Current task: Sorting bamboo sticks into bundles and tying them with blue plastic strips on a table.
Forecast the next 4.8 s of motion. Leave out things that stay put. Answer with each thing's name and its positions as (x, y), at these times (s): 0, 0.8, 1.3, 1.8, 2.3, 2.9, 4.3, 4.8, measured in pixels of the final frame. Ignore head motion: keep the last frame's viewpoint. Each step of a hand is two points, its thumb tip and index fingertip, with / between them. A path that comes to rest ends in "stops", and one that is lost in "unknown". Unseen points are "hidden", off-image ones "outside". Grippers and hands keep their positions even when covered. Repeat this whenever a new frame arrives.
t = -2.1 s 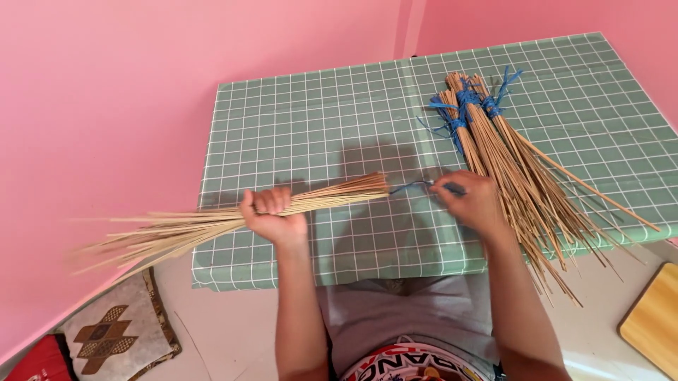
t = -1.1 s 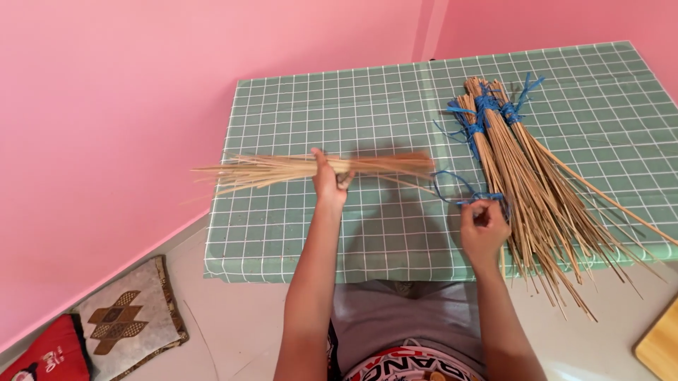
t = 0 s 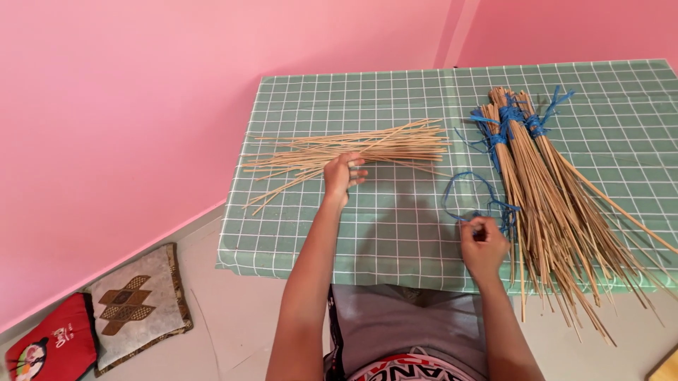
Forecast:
bundle of bamboo sticks: (538, 185) (538, 185) (538, 185) (538, 185) (538, 185) (538, 177) (397, 181) (345, 171)
blue plastic strip: (482, 204) (456, 217) (416, 215) outside outside (656, 214) stops
blue plastic strip: (510, 114) (510, 114) (510, 114) (510, 114) (510, 114) (510, 114) (394, 257) (419, 186)
left hand: (350, 154)/(357, 154) (426, 216)/(423, 224) (375, 193)/(379, 197) (381, 205)/(389, 205) (366, 198)/(375, 198) (369, 199)/(377, 199) (412, 200)/(404, 188) (346, 163)/(363, 161)
right hand: (468, 225)/(469, 226) (426, 230)/(442, 231) (446, 235)/(442, 247) outside outside (555, 152)/(560, 158) (399, 172)/(392, 168) (400, 228)/(414, 192)

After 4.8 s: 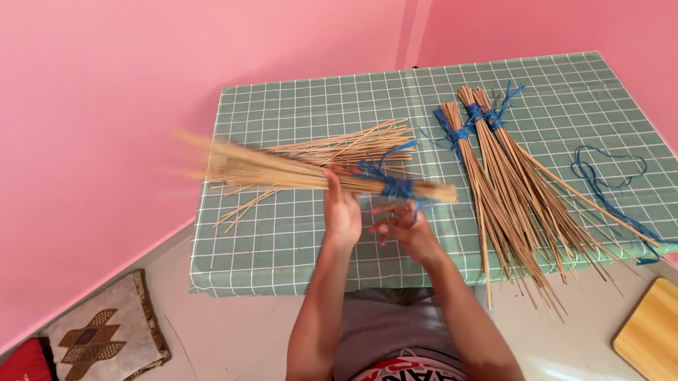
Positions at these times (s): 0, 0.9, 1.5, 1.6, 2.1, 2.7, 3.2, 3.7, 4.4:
bundle of bamboo sticks: (323, 179) (301, 200) (285, 205) (285, 203) (300, 198) (322, 170) (327, 168) (327, 161) hidden
blue plastic strip: (397, 187) (469, 191) (596, 107) (636, 86) (648, 125) (566, 174) stops
left hand: (323, 171)/(340, 168) (309, 191)/(312, 194) (303, 195)/(310, 196) (305, 194)/(312, 197) (322, 187)/(327, 191) (323, 160)/(340, 163) (331, 182)/(329, 185) (328, 161)/(329, 166) (366, 199)/(373, 201)
right hand: (383, 230)/(393, 193) (470, 185)/(468, 197) (631, 101)/(598, 125) (675, 75)/(645, 91) (643, 119)/(637, 143) (461, 213)/(484, 187) (406, 230)/(412, 222) (407, 233)/(404, 229) (418, 223)/(423, 217)

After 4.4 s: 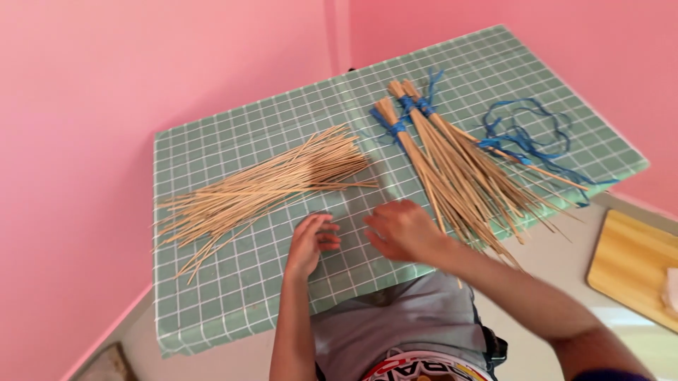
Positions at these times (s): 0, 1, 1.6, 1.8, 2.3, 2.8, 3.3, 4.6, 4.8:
bundle of bamboo sticks: (429, 178) (317, 172) (313, 234) (296, 236) (270, 250) (277, 250) (279, 249) (223, 257) (250, 222)
blue plastic strip: (397, 127) (270, 153) (363, 244) (362, 229) (378, 218) (392, 212) (396, 201) (533, 138) (540, 143)
left hand: (320, 217)/(328, 216) (300, 213)/(321, 216) (282, 212)/(303, 196) (266, 215)/(283, 219) (266, 224)/(275, 248) (266, 227)/(273, 252) (260, 229)/(266, 255) (201, 248)/(241, 252) (236, 210)/(278, 210)
right hand: (366, 231)/(370, 224) (323, 187)/(317, 165) (308, 251)/(304, 229) (346, 237)/(348, 214) (374, 223)/(373, 203) (391, 215)/(401, 199) (393, 203)/(414, 190) (535, 131)/(538, 131) (545, 138)/(545, 138)

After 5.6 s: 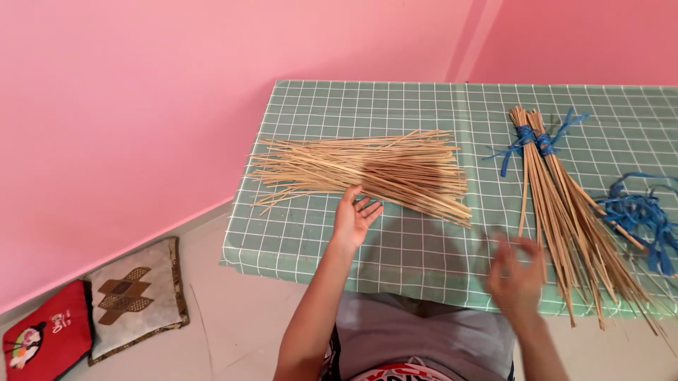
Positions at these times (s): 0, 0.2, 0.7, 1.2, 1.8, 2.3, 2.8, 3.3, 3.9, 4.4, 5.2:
bundle of bamboo sticks: (362, 182) (360, 177) (360, 152) hidden hidden hidden hidden hidden hidden hidden hidden
bundle of bamboo sticks: (549, 206) (549, 206) (549, 206) (549, 206) (535, 198) (489, 185) (434, 197) (377, 205) (340, 215) (292, 204) (361, 181)
blue plastic strip: (524, 134) (524, 134) (524, 134) (524, 134) (524, 134) (466, 110) (422, 285) (454, 235) (474, 234) (537, 226) (526, 217)
left hand: (358, 189)/(364, 188) (355, 171)/(355, 178) (360, 149)/(359, 154) (391, 189)/(399, 182) (389, 196)/(396, 193) (386, 190)/(398, 195) (409, 222)/(418, 200) (405, 212)/(393, 201) (360, 208)/(362, 210) (295, 189)/(304, 193) (380, 172)/(376, 178)
right hand: (501, 258)/(497, 233) (450, 255)/(434, 240) (444, 252)/(434, 242) (445, 247)/(436, 244) (526, 184)/(542, 182) (484, 195)/(491, 176) (440, 197)/(425, 198) (424, 254)/(448, 216) (518, 225)/(520, 231) outside (519, 234)/(521, 238)

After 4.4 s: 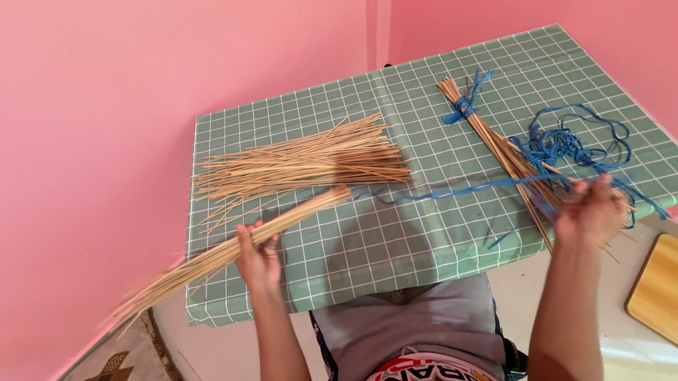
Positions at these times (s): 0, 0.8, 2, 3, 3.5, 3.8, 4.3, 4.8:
bundle of bamboo sticks: (238, 246) (306, 197) (308, 204) hidden hidden hidden hidden hidden
blue plastic strip: (477, 188) (464, 183) (410, 227) (373, 193) (512, 110) (608, 52) (550, 99) hidden
left hand: (238, 228)/(249, 229) (322, 183)/(323, 188) (363, 202)/(393, 205) (341, 218)/(340, 202) (329, 226)/(340, 223) (320, 223)/(330, 221) stops
right hand: (610, 177)/(612, 193) (464, 200)/(467, 203) (388, 245)/(388, 236) (398, 193)/(389, 181) (540, 102)/(552, 82) (654, 39)/(645, 27) (535, 125)/(532, 109) (479, 152)/(493, 154)

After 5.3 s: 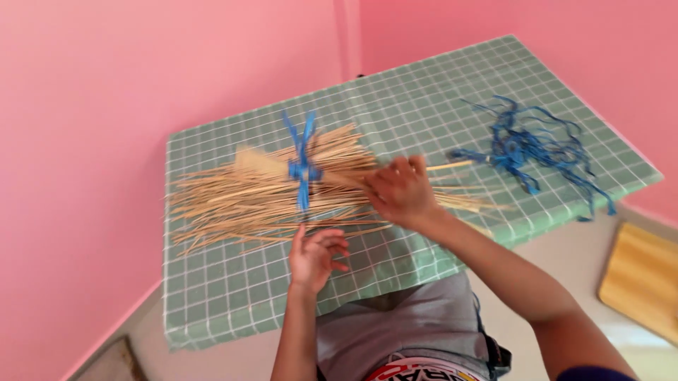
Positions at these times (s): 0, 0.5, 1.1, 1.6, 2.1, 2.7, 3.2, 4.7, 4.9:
bundle of bamboo sticks: (366, 181) (337, 231) (300, 244) (294, 249) (274, 255) (272, 257) (276, 262) (274, 253) (274, 253)
blue plastic strip: (303, 170) (357, 290) (377, 224) (384, 226) (365, 214) (360, 214) (371, 211) (381, 227) (383, 225)
left hand: (300, 226)/(340, 230) (353, 254)/(363, 252) (348, 233)/(344, 228) (350, 237)/(345, 233) (326, 228)/(321, 225) (327, 228)/(323, 227) (342, 228)/(338, 227) (348, 241)/(344, 236) (348, 239)/(344, 233)
right hand: (363, 188)/(367, 179) (337, 215)/(326, 212) (369, 227)/(365, 217) (391, 229)/(387, 216) (380, 223)/(387, 217) (376, 217)/(376, 221) (370, 220)/(376, 222) (383, 247)/(379, 232) (390, 243)/(387, 231)

